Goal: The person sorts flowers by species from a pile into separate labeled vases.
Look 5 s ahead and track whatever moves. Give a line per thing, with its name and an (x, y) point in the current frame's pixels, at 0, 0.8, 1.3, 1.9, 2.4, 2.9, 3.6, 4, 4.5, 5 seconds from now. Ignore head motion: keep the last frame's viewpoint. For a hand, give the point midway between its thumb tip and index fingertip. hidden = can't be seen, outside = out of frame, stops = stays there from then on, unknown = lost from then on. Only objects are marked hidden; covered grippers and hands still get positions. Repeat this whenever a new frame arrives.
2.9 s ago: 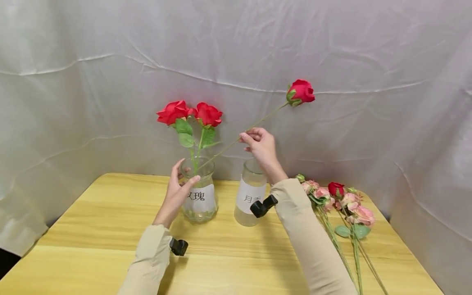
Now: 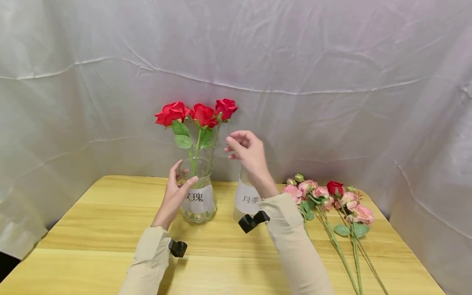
red rose: (347, 220) (347, 220) (347, 220) (347, 220) (347, 220) (347, 220) (348, 220) (349, 215) (351, 209) (359, 191)

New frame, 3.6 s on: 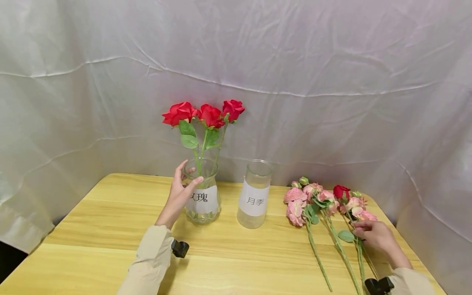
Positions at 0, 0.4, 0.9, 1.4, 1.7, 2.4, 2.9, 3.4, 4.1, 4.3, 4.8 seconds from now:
red rose: (353, 224) (355, 219) (357, 212) (366, 195) (371, 190) (370, 185) (337, 187) (325, 172) (308, 142) (299, 138) (277, 132)
right hand: (356, 228) (358, 223) (361, 215) (367, 200) (369, 193) (368, 187) (336, 190) (323, 175) (302, 146) (293, 141) (273, 134)

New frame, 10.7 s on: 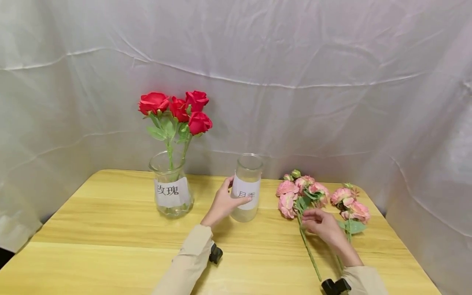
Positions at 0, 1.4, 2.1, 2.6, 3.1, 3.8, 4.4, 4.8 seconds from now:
pink Chinese rose sprig: (297, 211) (297, 199) (300, 182) (304, 171) (315, 159) (318, 129) (304, 135) (294, 135)
right hand: (304, 218) (301, 219) (302, 199) (299, 191) (301, 175) (299, 139) (286, 142) (277, 146)

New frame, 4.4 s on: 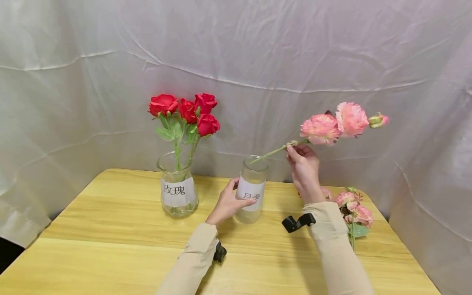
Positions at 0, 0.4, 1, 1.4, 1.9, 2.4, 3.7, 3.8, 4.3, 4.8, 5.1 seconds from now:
pink Chinese rose sprig: (313, 137) (305, 137) (281, 133) (274, 135) (260, 153) stops
right hand: (292, 145) (283, 149) (269, 149) (265, 151) (276, 162) (295, 169) (334, 199) (334, 203) (336, 216) (335, 223) (331, 228)

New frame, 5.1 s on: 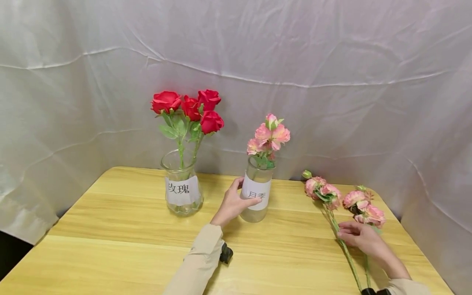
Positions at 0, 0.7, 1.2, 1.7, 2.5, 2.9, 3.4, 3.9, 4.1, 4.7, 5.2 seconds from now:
pink Chinese rose sprig: (329, 211) (329, 212) (325, 212) (328, 204) (329, 196) (323, 198) (330, 188) (348, 170) (350, 168) (361, 144) (367, 131)
right hand: (339, 229) (339, 235) (334, 236) (331, 226) (326, 212) (315, 217) (318, 202) (331, 183) (335, 176) (340, 151) (335, 139)

